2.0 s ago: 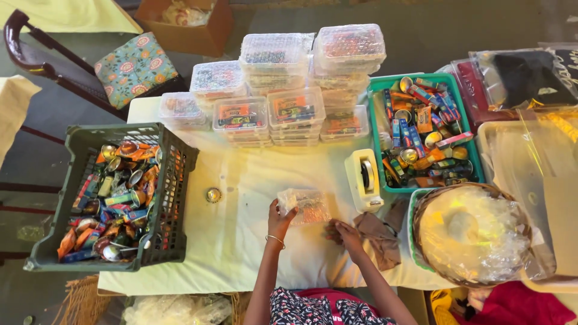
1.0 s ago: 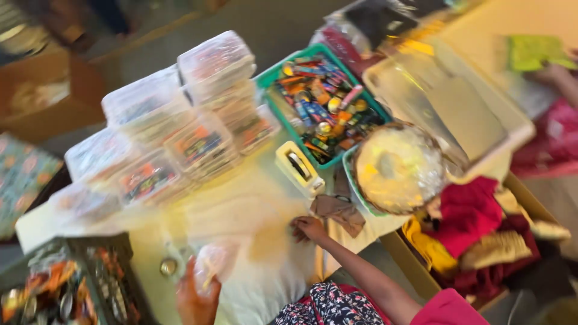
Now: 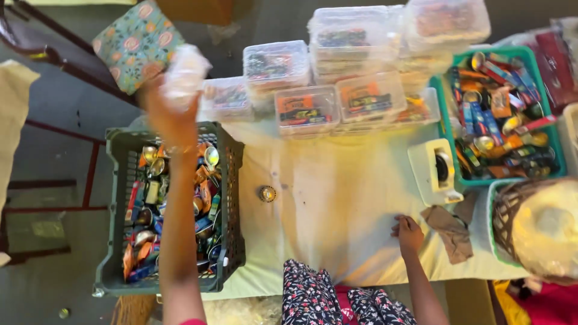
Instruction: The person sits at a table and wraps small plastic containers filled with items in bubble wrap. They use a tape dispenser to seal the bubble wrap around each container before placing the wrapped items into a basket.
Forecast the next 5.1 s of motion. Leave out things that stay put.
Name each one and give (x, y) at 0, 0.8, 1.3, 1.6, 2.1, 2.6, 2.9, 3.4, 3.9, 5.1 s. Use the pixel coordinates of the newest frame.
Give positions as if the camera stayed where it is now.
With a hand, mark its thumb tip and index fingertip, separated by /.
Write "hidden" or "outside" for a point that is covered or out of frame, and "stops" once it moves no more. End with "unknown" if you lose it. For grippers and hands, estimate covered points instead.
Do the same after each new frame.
bubble-wrapped plastic container: (184, 78) (206, 94) (219, 99) stops
clear plastic container of chocolates: (370, 97) (370, 97) (365, 92) (367, 94) (364, 183) (359, 182) stops
small transparent plastic bag: hidden hidden hidden hidden hidden hidden hidden outside outside (499, 270)
left hand: (203, 101)/(171, 79) (239, 101)/(218, 89) (364, 119)/(363, 95) (364, 117)/(366, 105) (365, 210)/(370, 203) (399, 220)/(379, 210) (401, 222)/(400, 212) (531, 274)/(546, 271) (562, 269)/(573, 264) (482, 247)/(485, 235)
right hand: (402, 217)/(396, 217) (398, 215)/(391, 217) (402, 215)/(396, 215) (410, 216)/(402, 217) (408, 228)/(401, 227) (413, 233)/(407, 228) (532, 255)/(518, 253) (558, 221)/outside (555, 227)/(576, 206) (500, 244)/(493, 238)

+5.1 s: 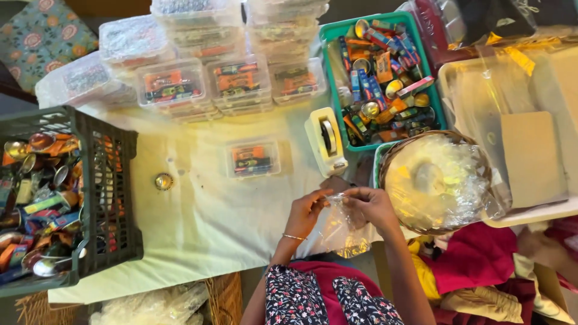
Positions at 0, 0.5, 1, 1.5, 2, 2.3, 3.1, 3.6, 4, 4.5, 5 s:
small transparent plastic bag: (343, 224) (324, 188) (287, 186) (292, 173) (267, 169) (250, 165) (214, 182) (197, 170) (203, 167) (225, 169) (226, 165)
left hand: (325, 203)/(329, 192) (314, 201)/(306, 190) (285, 192)/(281, 188) (274, 188)/(266, 184) (257, 187)/(249, 184) (247, 194)/(234, 190) (174, 178)/(188, 184) (201, 201)/(176, 163) (206, 206)/(177, 167) (187, 179)/(184, 173) (197, 165)/(197, 162)
right hand: (347, 200)/(345, 195) (332, 179)/(333, 168) (299, 198)/(293, 188) (314, 173)/(312, 173) (274, 194)/(293, 173) (273, 179)/(276, 175) (274, 170)/(266, 161) (246, 175)/(242, 167) (250, 164)/(249, 162) (255, 161)/(257, 157) (259, 160)/(254, 160)

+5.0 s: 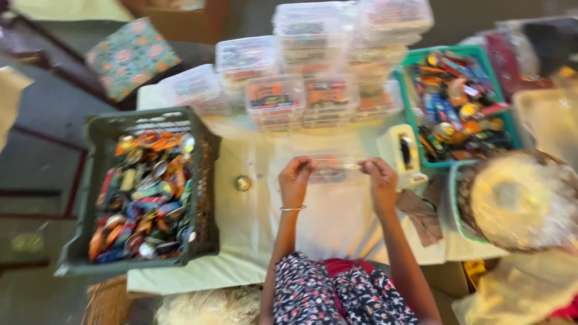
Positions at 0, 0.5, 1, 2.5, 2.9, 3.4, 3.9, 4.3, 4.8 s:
clear plastic container of chocolates: (329, 168) (329, 168) (329, 168) (329, 168) (329, 168) (329, 170) (380, 136) (403, 116) (339, 180)
small transparent plastic bag: (336, 166) (343, 173) (337, 183) (325, 207) (281, 195) (278, 193) (280, 191) (265, 185) (241, 187)
left hand: (312, 163)/(309, 161) (315, 169)/(315, 170) (314, 174)/(314, 177) (310, 203)/(297, 185) (290, 209)/(258, 196) (298, 214)/(287, 197) (298, 214)/(287, 198) (284, 208)/(274, 194) (246, 212)/(240, 199)
right hand: (368, 164)/(361, 164) (363, 170)/(361, 165) (367, 167)/(361, 161) (348, 189)/(344, 196) (348, 193)/(342, 198) (334, 192)/(338, 166) (390, 156)/(391, 142) (409, 139)/(414, 126) (355, 195)/(355, 179)

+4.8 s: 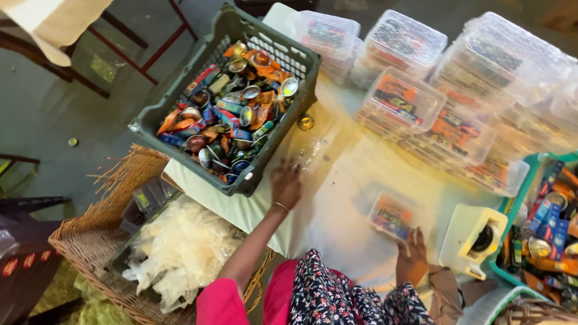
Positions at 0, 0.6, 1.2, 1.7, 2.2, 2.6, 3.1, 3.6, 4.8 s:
clear plastic container of chocolates: (395, 218) (394, 204) (429, 192) (428, 201) stops
piece of bubble wrap: hidden hidden (188, 217) (206, 220) (341, 224) (437, 238) (403, 252) (381, 230) (427, 222)
left hand: (293, 178)/(297, 163) (293, 222)/(293, 212) (206, 219)/(200, 216) (220, 225)/(219, 218) (334, 264)/(345, 269) (386, 276)/(382, 269) (399, 255)/(390, 240) (351, 214)/(351, 200) (415, 224)/(421, 216)
right hand: (399, 241)/(412, 229) (400, 232)/(407, 220) (442, 208)/(451, 200) (366, 222)/(373, 207) (368, 248)/(348, 238) (455, 253)/(452, 249) (428, 259)/(423, 258) (420, 236)/(420, 233) (416, 237)/(436, 234)

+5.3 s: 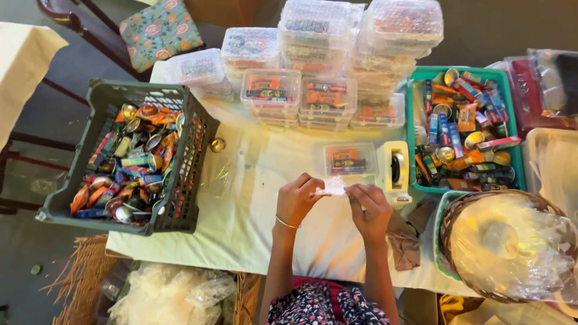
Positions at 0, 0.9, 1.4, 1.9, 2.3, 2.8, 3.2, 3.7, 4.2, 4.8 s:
piece of bubble wrap: (332, 187) (338, 191) (356, 189) (345, 184) (338, 177) (343, 170) (332, 197) (309, 194) (319, 199) (318, 201)
left hand: (330, 193)/(320, 187) (338, 193)/(333, 183) (354, 223)/(361, 178) (315, 181)/(314, 174) (297, 176)/(295, 169) (298, 174)/(301, 168) (289, 178)/(295, 185) (288, 185)/(285, 181) (313, 204)/(316, 208) (321, 206)/(321, 196)
right hand: (350, 192)/(349, 189) (351, 185)/(347, 184) (389, 165)/(382, 167) (369, 183)/(366, 166) (374, 171)/(372, 168) (382, 162)/(381, 159) (362, 168)/(357, 173) (330, 183)/(339, 159) (331, 184)/(334, 186) (345, 189)/(347, 177)

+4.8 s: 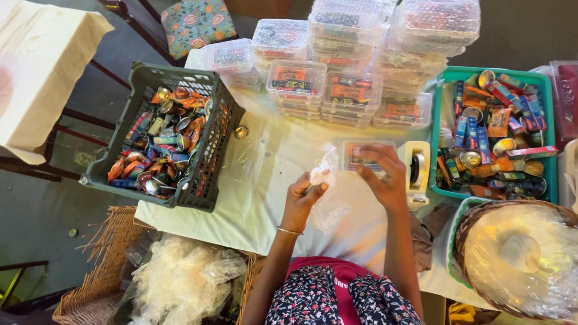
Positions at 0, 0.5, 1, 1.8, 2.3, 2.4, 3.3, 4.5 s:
piece of bubble wrap: (325, 181) (302, 166) (317, 178) (336, 185) (312, 171) (312, 166) (317, 176) hidden
left hand: (327, 185)/(328, 176) (320, 182)/(317, 183) (322, 182)/(330, 182) (305, 203)/(310, 197) (319, 194)/(323, 190) (313, 194)/(318, 191) (322, 227)/(333, 210) (227, 304)/(229, 297)
right hand: (351, 169)/(355, 157) (331, 181)/(335, 169) (357, 164)/(354, 159) (366, 178)/(368, 175) (332, 196)/(333, 185) (340, 180)/(342, 175) (344, 177)/(351, 168) (263, 280)/(260, 263)

